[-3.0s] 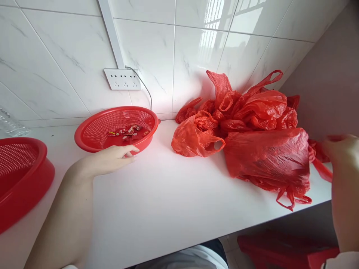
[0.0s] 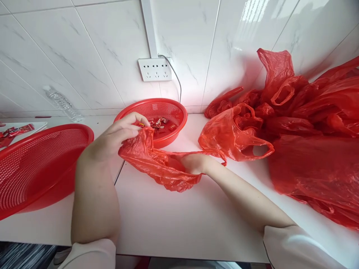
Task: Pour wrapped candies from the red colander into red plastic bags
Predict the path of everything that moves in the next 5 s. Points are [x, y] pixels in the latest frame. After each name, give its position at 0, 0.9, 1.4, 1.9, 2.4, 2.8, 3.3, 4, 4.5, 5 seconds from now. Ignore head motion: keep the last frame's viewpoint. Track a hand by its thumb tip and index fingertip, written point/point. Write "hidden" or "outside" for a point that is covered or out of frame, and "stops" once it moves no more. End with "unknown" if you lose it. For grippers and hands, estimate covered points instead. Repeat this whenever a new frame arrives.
red plastic colander: [154, 121] [154, 121] [151, 126] [151, 123] [158, 117] [168, 103] [169, 111] stops
red plastic bag: [163, 166] [182, 177] [172, 184] [169, 182] [171, 190] stops
red candy packet with gold ends: hidden hidden hidden hidden hidden hidden hidden [181, 144] [180, 175] [180, 175]
small yellow and red candy: hidden hidden hidden [166, 148] [166, 148] [166, 148] [166, 148] hidden hidden [177, 149]
left hand: [144, 133]/[149, 131] [160, 161]/[163, 167] [157, 138]/[161, 152] [152, 148]/[158, 153] [154, 154]/[159, 150] [160, 158]/[165, 152] [159, 158]/[165, 156] [158, 157]/[163, 158] [161, 159]/[167, 158] [156, 158]/[163, 160]

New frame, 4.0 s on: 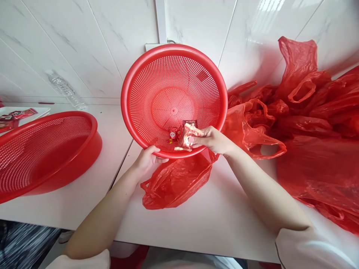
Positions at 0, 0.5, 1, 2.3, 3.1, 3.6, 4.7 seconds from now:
red candy packet with gold ends: [187, 137] [185, 169] stops
small yellow and red candy: hidden hidden [183, 142] [176, 176] stops
red candy packet with white lettering: hidden hidden hidden [190, 136] [190, 139] [190, 178] [190, 178]
maroon and white candy packet: [190, 124] [190, 124] hidden hidden hidden hidden [188, 141]
right hand: [191, 142]/[186, 142] [182, 150]/[174, 142] [183, 143]/[187, 138] [190, 135]/[188, 129] [186, 140]/[180, 136] [190, 135]/[184, 137] [188, 132]/[185, 142]

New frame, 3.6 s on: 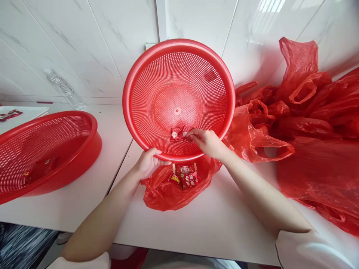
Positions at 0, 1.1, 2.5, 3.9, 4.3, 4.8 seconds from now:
red plastic colander: [179, 102] [170, 100] [173, 104] [181, 99] [164, 105] [173, 107]
maroon and white candy packet: hidden [189, 142] [172, 185] stops
red-orange wrapped candy: hidden hidden [193, 131] [187, 167] stops
red candy with round white label: hidden hidden hidden [187, 140] [188, 138] [181, 174]
left hand: [162, 152]/[165, 155] [159, 147]/[163, 149] [159, 148]/[164, 150] [161, 151]/[163, 153] [156, 146]/[162, 143] [160, 149]/[168, 148]
right hand: [190, 136]/[184, 138] [189, 133]/[186, 143] [194, 136]/[187, 129] [187, 139]/[183, 137] [189, 134]/[186, 132] [188, 141]/[178, 139]

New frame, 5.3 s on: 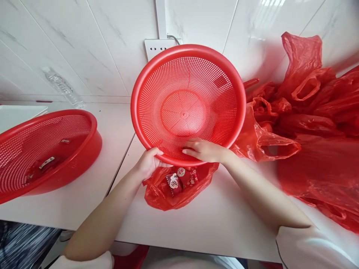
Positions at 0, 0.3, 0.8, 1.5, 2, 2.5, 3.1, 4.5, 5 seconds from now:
red plastic colander: [188, 106] [173, 106] [166, 108] [163, 93] [185, 73] [193, 63] [190, 53] [33, 148] [31, 143]
red plastic colander: [45, 152] [45, 152] [45, 152] [45, 152] [45, 152] [14, 162] [130, 117] [162, 110] [162, 110]
red candy with round white label: [180, 140] [184, 144] [182, 184] stops
left hand: [164, 152]/[171, 152] [159, 147]/[165, 147] [156, 144]/[163, 141] [149, 139]/[163, 142] [123, 138]/[111, 125] [94, 148]/[90, 140] [123, 140]/[132, 133] unknown
right hand: [185, 152]/[181, 152] [185, 146]/[179, 141] [189, 151]/[181, 144] [196, 132]/[199, 120] [219, 111]/[227, 102] [226, 109]/[234, 99] [228, 108]/[236, 96] [93, 166]/[97, 135] [204, 136]/[201, 123]

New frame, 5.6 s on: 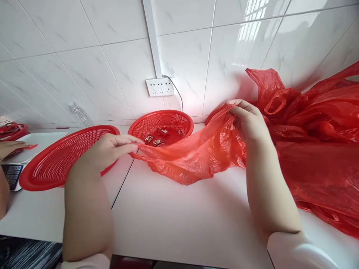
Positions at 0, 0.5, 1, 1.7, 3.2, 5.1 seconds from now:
red plastic bag: [191, 157] [170, 157] [171, 166] [177, 165] outside outside
left hand: [139, 145]/[138, 150] [158, 128]/[152, 109] [179, 136]/[185, 147] [178, 151]/[180, 149] [161, 155]/[157, 153] [169, 158]/[165, 158]
right hand: [230, 108]/[228, 105] [202, 127]/[199, 124] [186, 140]/[175, 132] [187, 155]/[185, 156] [195, 145]/[200, 136] [279, 123]/[273, 119]

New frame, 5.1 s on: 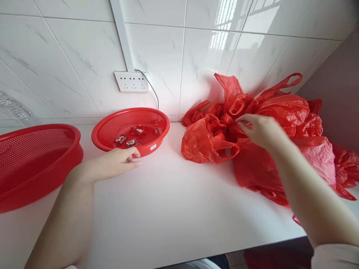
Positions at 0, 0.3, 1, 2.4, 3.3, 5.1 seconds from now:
red plastic bag: hidden [211, 127] [219, 121] [160, 145] [138, 190] [158, 175]
left hand: [141, 163]/[137, 163] [140, 167]/[138, 164] [150, 159]/[149, 153] [137, 148]/[139, 147] [65, 249]/[144, 203] [149, 183]/[151, 188]
right hand: [239, 125]/[235, 122] [207, 135]/[206, 134] [228, 109]/[222, 108] [183, 138]/[188, 136] [177, 132]/[176, 133] [168, 166]/[160, 170]

